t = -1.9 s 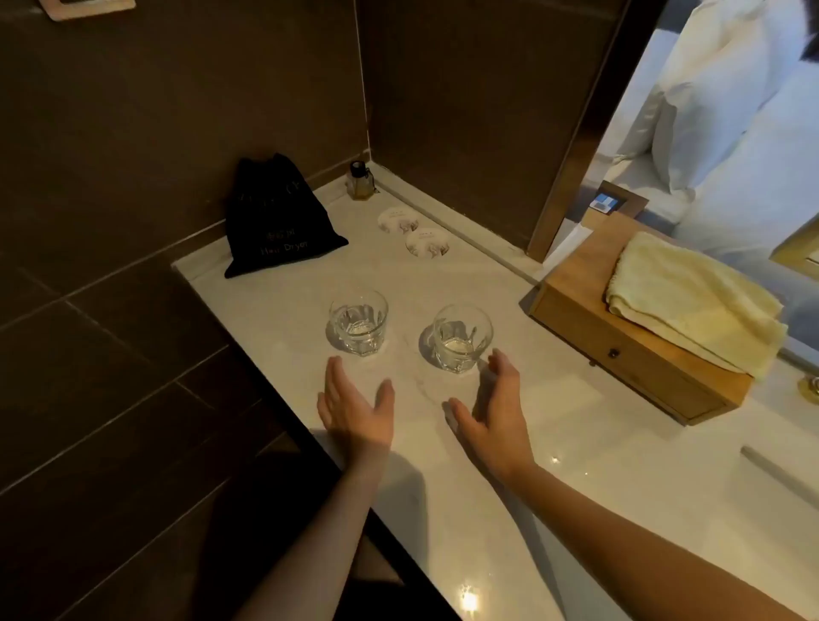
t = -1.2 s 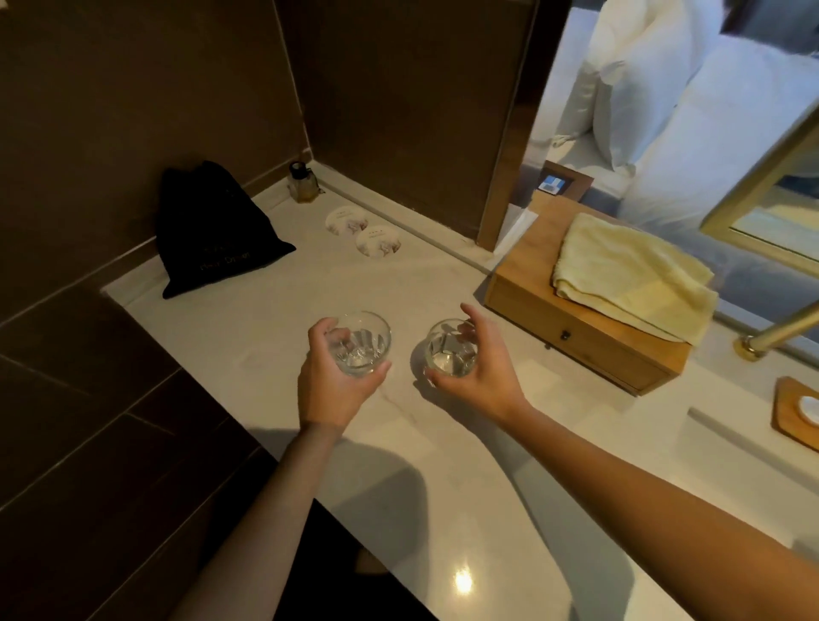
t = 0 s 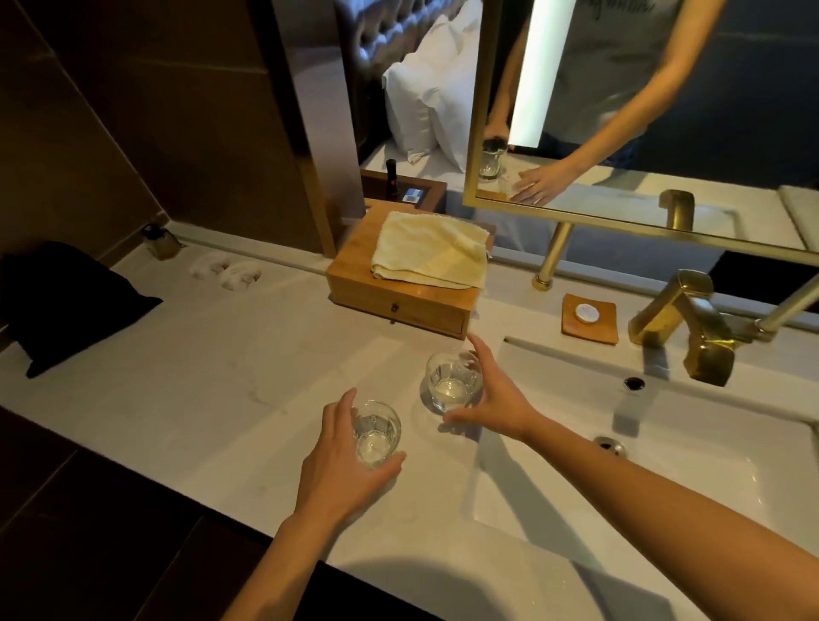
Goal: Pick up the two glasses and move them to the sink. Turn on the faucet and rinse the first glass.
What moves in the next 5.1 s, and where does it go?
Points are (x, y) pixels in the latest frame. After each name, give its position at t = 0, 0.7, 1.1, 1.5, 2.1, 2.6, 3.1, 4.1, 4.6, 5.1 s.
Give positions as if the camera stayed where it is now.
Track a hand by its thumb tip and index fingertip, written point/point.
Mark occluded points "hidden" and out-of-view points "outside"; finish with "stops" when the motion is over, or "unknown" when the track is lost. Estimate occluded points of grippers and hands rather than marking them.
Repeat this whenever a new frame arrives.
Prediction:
clear drinking glass: (453, 382) (518, 408) (645, 446) (687, 426) (677, 410) (673, 420) (667, 420) (661, 411) (654, 414) (651, 423)
left hand: (402, 450)/(356, 387) (540, 430)/(535, 435) (639, 425)/(655, 444) (683, 409)/(696, 418) (679, 397)/(673, 405) (689, 405)/(691, 413) (692, 414)/(696, 429) (693, 437)/(662, 393) (657, 428)/(650, 404) (676, 450)/(652, 402)
right hand: (439, 417)/(464, 336) (501, 439)/(527, 395) (633, 470)/(663, 405) (736, 388)/(736, 370) (707, 329)/(701, 319) (683, 388)/(660, 403) (669, 393)/(636, 412) (681, 397)/(664, 407) (631, 401)/(622, 403) (642, 405)/(649, 433)

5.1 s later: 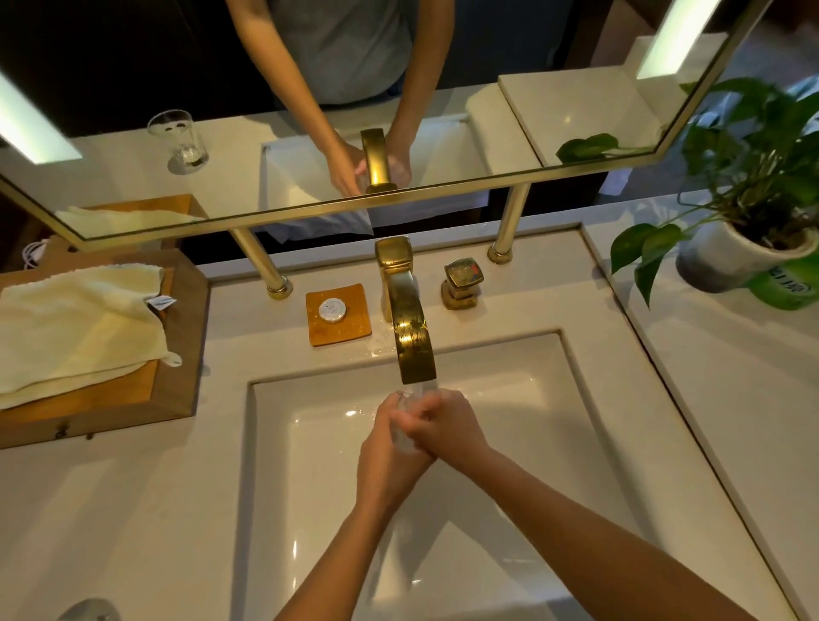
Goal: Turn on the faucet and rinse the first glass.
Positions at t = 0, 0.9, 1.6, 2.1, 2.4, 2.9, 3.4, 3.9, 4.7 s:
clear drinking glass: (412, 421) (425, 413) (430, 418) (431, 408) (428, 410) (429, 404) (420, 402) (431, 411) (427, 407)
left hand: (441, 438)/(411, 393) (405, 387)/(423, 393) (445, 434)/(441, 440) (445, 405)/(453, 393) (444, 414)/(441, 424) (442, 388)/(447, 392) (415, 392)/(442, 398) (441, 413)/(456, 425) (398, 383)/(396, 385)
right hand: (393, 411)/(410, 437) (423, 365)/(407, 382) (440, 407)/(428, 432) (441, 369)/(437, 394) (444, 391)/(429, 411) (448, 365)/(438, 380) (437, 365)/(428, 385) (448, 367)/(430, 409) (451, 366)/(447, 370)

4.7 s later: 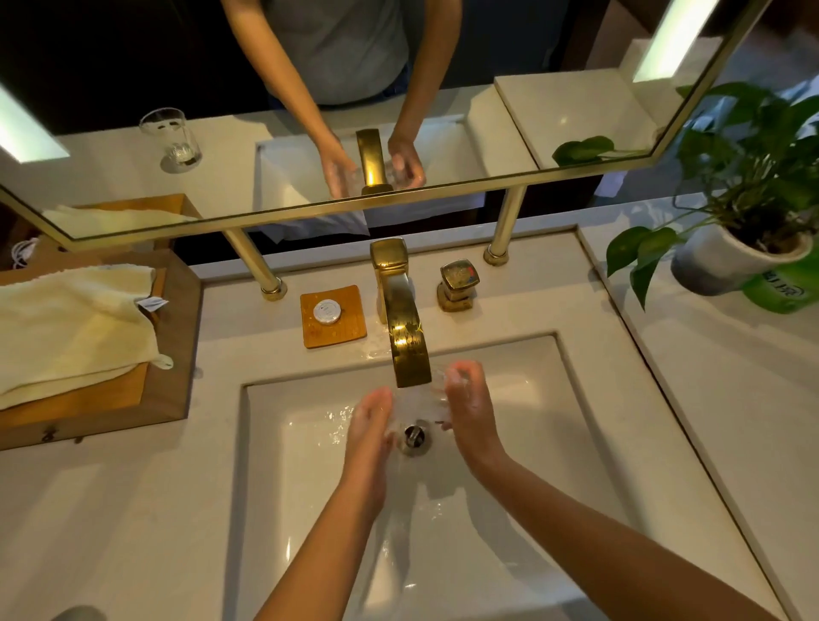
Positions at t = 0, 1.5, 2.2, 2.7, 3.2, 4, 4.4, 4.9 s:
clear drinking glass: (422, 410) (412, 433) (416, 417) (421, 415) (437, 427) (421, 435) (424, 441) (487, 456)
left hand: (393, 386)/(391, 388) (427, 424)/(424, 390) (385, 393)/(406, 400) (434, 408)/(439, 396) (427, 413)/(435, 417) (402, 423)/(418, 421) (398, 452)/(416, 449) (474, 453)/(483, 446)
right hand: (447, 369)/(443, 373) (401, 390)/(411, 400) (422, 385)/(407, 393) (424, 374)/(415, 385) (461, 293)/(443, 258) (432, 389)/(435, 331) (424, 484)/(401, 411) (495, 492)/(496, 432)

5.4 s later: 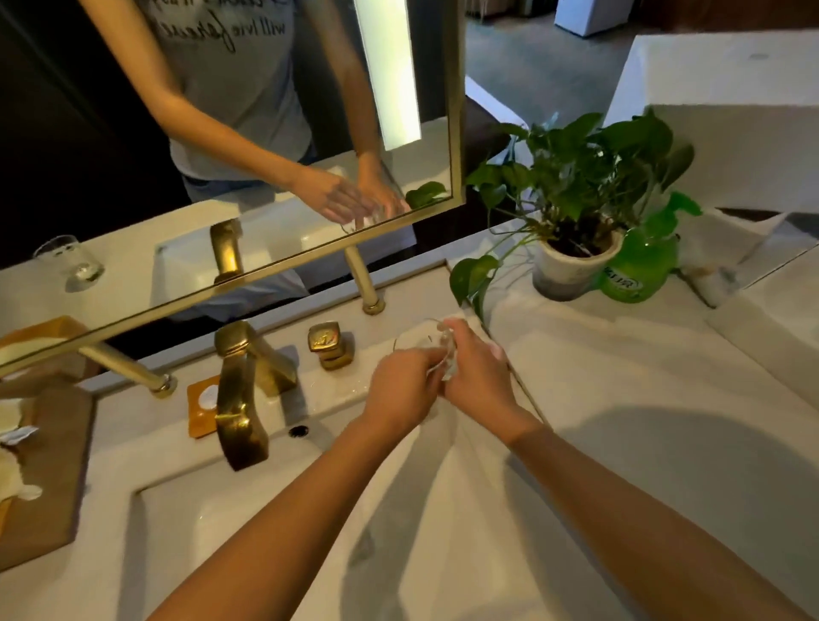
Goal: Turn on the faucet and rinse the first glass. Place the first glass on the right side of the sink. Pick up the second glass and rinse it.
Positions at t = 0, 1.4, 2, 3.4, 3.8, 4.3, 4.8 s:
clear drinking glass: (427, 351) (446, 300) stops
clear drinking glass: outside outside outside outside outside (227, 565) (268, 517)
left hand: (446, 361)/(456, 361) (424, 397)/(403, 347) (279, 611)/(254, 520) outside outside (199, 620)/(224, 606) (229, 513)/(253, 502)
right hand: (429, 371)/(440, 327) (453, 380)/(468, 335) (325, 556)/(319, 487) outside outside outside/(206, 567) (272, 498)/(267, 484)

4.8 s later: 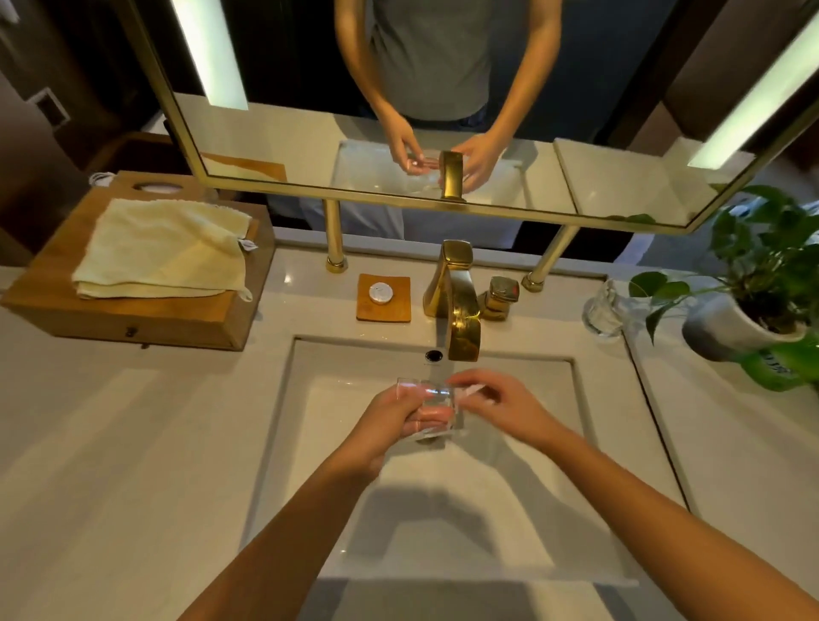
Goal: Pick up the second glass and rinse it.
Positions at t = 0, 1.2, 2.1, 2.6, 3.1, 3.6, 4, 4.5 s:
clear drinking glass: (426, 408) (453, 384) (454, 388) (458, 373) (451, 388) (451, 391) (459, 391) (450, 393)
left hand: (427, 388)/(439, 390) (454, 399)/(463, 396) (454, 377)/(469, 395) (455, 368)/(453, 372) (472, 422)/(435, 380) (456, 423)/(435, 374) (471, 423)/(448, 383) (453, 426)/(436, 389)
right hand: (453, 395)/(447, 382) (462, 371)/(431, 398) (462, 364)/(445, 384) (464, 347)/(448, 366) (483, 394)/(472, 393) (427, 399)/(430, 412) (447, 370)/(441, 397) (427, 414)/(423, 420)

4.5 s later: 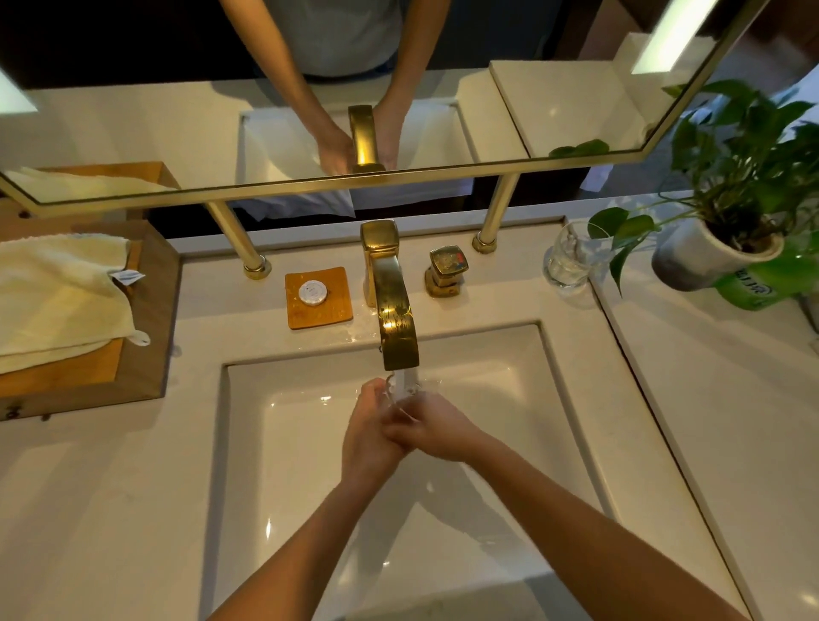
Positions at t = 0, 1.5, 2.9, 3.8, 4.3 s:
clear drinking glass: (402, 399) (398, 417) (384, 407) (413, 461) (486, 417)
left hand: (418, 425)/(393, 389) (383, 396)/(386, 401) (371, 393)/(377, 405) (382, 464)/(410, 470) (484, 422)/(492, 429)
right hand: (384, 423)/(383, 427) (402, 372)/(396, 377) (426, 322)/(439, 271) (394, 505)/(412, 433) (482, 447)/(490, 402)

